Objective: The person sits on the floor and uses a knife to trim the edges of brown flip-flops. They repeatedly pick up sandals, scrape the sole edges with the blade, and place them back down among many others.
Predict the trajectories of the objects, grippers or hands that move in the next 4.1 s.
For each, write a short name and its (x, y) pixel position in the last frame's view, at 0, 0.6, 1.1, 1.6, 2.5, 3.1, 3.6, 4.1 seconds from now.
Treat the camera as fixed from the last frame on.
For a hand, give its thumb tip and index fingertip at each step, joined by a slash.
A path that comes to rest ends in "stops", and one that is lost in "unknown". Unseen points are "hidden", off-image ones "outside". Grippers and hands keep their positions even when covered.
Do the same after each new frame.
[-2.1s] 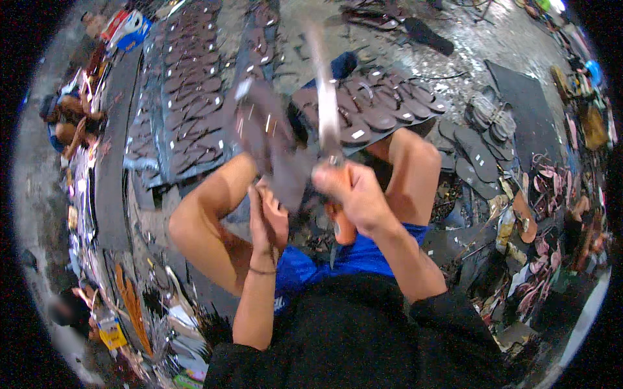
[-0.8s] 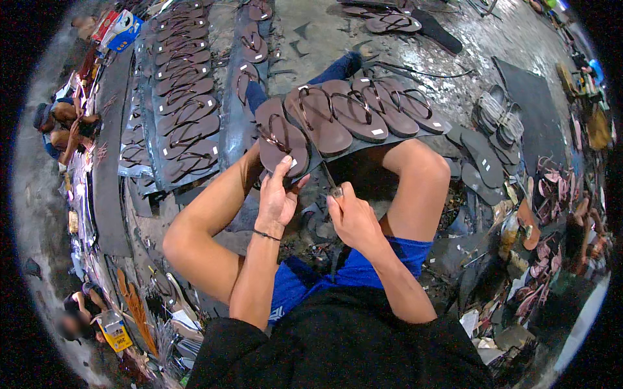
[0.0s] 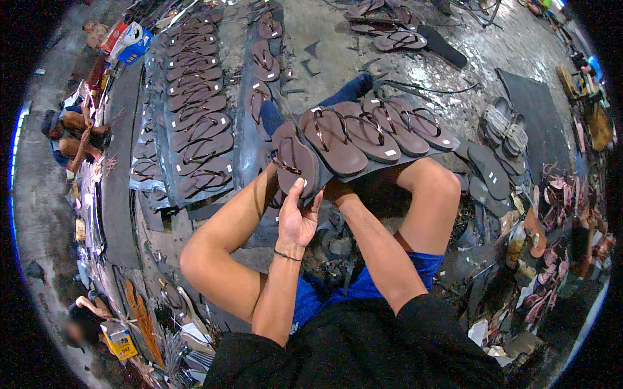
long knife with orange handle: (317, 175) (315, 195) (294, 293) (286, 290) (349, 225) (308, 279) (258, 270) (276, 277)
brown flip-flop: (295, 160) (189, 300) (243, 347) (254, 345) (250, 271) (256, 278) (244, 285) (235, 289)
left hand: (298, 183)/(304, 178) (133, 323)/(115, 307) (200, 288)/(209, 274) (252, 299)/(247, 278) (272, 245)/(276, 232) (283, 287)/(288, 274) (267, 295)/(275, 281) (255, 293)/(266, 284)
right hand: (298, 170)/(305, 168) (329, 227)/(326, 205) (354, 317)/(349, 303) (345, 311)/(342, 293) (390, 280)/(393, 263) (356, 307)/(358, 292) (310, 299)/(310, 280) (330, 305)/(328, 289)

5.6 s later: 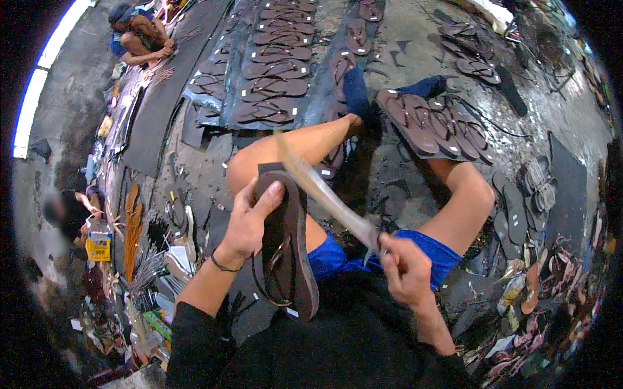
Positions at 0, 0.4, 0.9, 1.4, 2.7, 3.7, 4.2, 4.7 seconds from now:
long knife with orange handle: (338, 209) (332, 233) (293, 210) (379, 205) (322, 208) (393, 171) (385, 155) (387, 169)
brown flip-flop: (285, 243) (293, 274) (305, 283) (309, 160) (286, 187) (476, 83) stops
brown flip-flop: (406, 122) (406, 122) (406, 122) (406, 122) (406, 122) (363, 109) (369, 114) (382, 133)
left hand: (276, 187)/(286, 179) (297, 224)/(307, 211) (349, 249)/(345, 221) (310, 183)/(332, 174) (305, 209)/(319, 201) (360, 112)/(361, 121) (365, 124)/(369, 132) (384, 143)/(387, 147)
right hand: (383, 255)/(385, 237) (388, 268)/(392, 249) (365, 225)/(345, 201) (383, 221)/(379, 192) (362, 250)/(367, 233) (387, 223)/(392, 215) (382, 191)/(386, 194) (382, 183)/(391, 187)

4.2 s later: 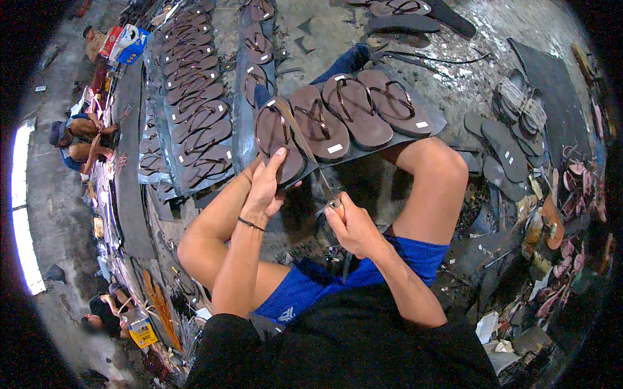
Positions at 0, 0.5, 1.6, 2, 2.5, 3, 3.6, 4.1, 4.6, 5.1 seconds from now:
long knife with orange handle: (317, 170) (334, 177) (276, 106) (282, 259) (312, 196) (270, 272) (206, 189) (263, 245) (263, 277) (300, 263)
brown flip-flop: (279, 139) (300, 153) (254, 189) (235, 240) (239, 255) (239, 261) (240, 267) (237, 307) (253, 322) (213, 288)
left hand: (281, 150)/(293, 153) (308, 161)/(317, 160) (270, 219)/(279, 202) (240, 258)/(261, 255) (253, 271)/(270, 265) (250, 276)/(268, 272) (259, 288)/(275, 282) (191, 260)/(200, 251) (222, 279)/(221, 272) (171, 275)/(181, 253)
right hand: (329, 212)/(338, 209) (333, 195)/(345, 193) (290, 132)/(294, 126) (344, 288)/(336, 270) (336, 264)/(330, 239) (325, 296)/(315, 277) (247, 211)/(247, 192) (322, 288)/(316, 267) (318, 300)/(315, 282) (290, 237)/(285, 221)

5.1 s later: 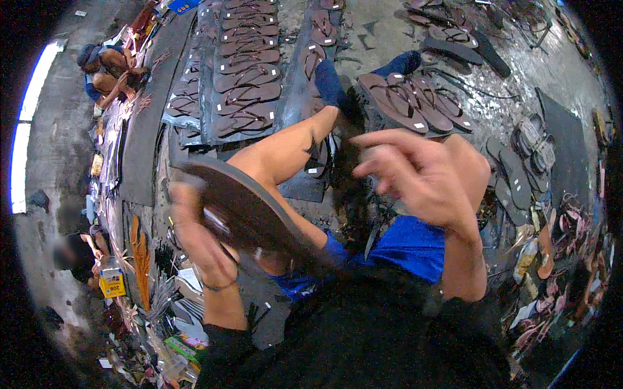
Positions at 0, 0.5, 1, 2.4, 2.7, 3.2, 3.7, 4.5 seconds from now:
long knife with orange handle: (342, 215) (378, 209) (348, 209) (312, 239) (291, 237) (325, 193) (342, 247) (397, 125)
brown flip-flop: (251, 216) (296, 156) (292, 204) (299, 288) (312, 300) (274, 214) (279, 203) (322, 124)
left hand: (204, 190)/(221, 172) (328, 166)/(335, 157) (333, 236)/(325, 215) (298, 249)/(306, 232) (331, 264)/(333, 242) (273, 232)/(301, 214) (287, 213)/(306, 206) (310, 157)/(334, 152)
right hand: (384, 157)/(370, 150) (402, 264)/(411, 246) (383, 252)/(387, 237) (387, 265)/(385, 242) (355, 240)/(344, 226) (352, 230)/(345, 190) (383, 285)/(389, 269) (378, 168)/(375, 171)

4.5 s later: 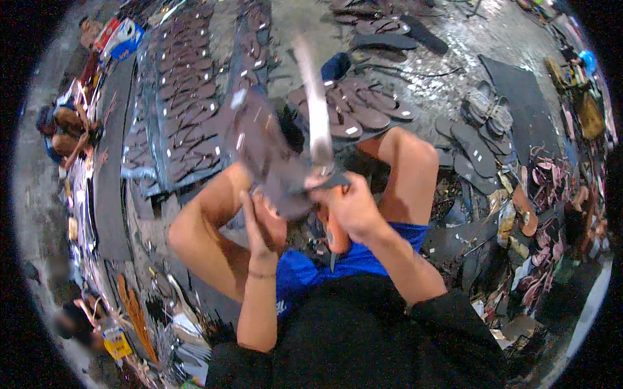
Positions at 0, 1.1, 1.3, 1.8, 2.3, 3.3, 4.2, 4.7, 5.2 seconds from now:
long knife with orange handle: (320, 141) (328, 159) (319, 133) (292, 99) (291, 161) (268, 273) (228, 234) (320, 192) (314, 244)
brown flip-flop: (265, 151) (387, 34) stops
brown flip-flop: (336, 117) (297, 125) (296, 127) (296, 131) (238, 156) (256, 300) (277, 294) (229, 202) (241, 227)
left hand: (251, 191)/(275, 178) (303, 138)/(304, 137) (300, 141)/(303, 141) (296, 143)/(302, 141) (219, 228)/(181, 195) (214, 261)/(209, 242) (263, 262)/(255, 239) (253, 203)/(256, 190) (267, 240)/(271, 228)
right hand: (310, 188)/(310, 190) (333, 187)/(343, 184) (326, 169)/(333, 174) (307, 151)/(316, 154) (281, 122)/(286, 123) (331, 291)/(326, 273) (273, 233)/(273, 222) (367, 247)/(369, 229) (363, 275)/(365, 258)

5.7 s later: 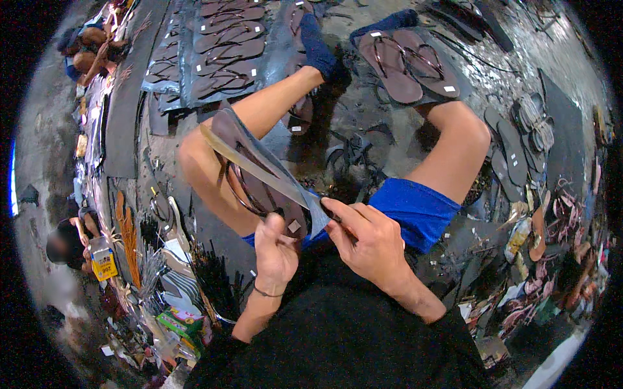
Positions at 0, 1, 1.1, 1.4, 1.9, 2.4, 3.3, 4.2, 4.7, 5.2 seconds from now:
long knife with orange handle: (277, 183) (249, 123) (270, 93) (318, 74) (300, 215) (284, 189) (302, 138) (409, 70) (428, 131) (388, 100)
brown flip-flop: (259, 175) (258, 181) (266, 187) (306, 215) (250, 239) (268, 241) (265, 135) (333, 65) hidden hidden
brown flip-flop: (389, 67) (389, 67) (389, 67) (389, 67) (389, 67) (389, 67) (389, 67) (389, 67) (374, 60) (357, 57)
brown flip-flop: (427, 63) (427, 63) (427, 63) (427, 63) (427, 63) (427, 63) (427, 63) (427, 63) (417, 65) (403, 65)
dark grey rubber sheet: (429, 97) (429, 97) (429, 97) (429, 97) (429, 97) (429, 97) (429, 97) (429, 97) (412, 93) (435, 86)
left hand: (281, 211)/(283, 196) (258, 209)/(275, 203) (269, 222)/(279, 213) (301, 223)/(295, 190) (215, 176)/(229, 166) (281, 205)/(283, 183) (269, 128)/(293, 120) (315, 105)/(334, 101) (382, 59)/(374, 69) (359, 57)/(358, 68)
right hand: (328, 223)/(330, 202) (287, 151)/(287, 130) (288, 107)/(293, 96) (311, 140)/(315, 139) (355, 245)/(357, 224) (357, 212)/(358, 187) (361, 200)/(372, 166) (383, 119)/(380, 108) (413, 165)/(420, 153) (384, 145)/(391, 151)

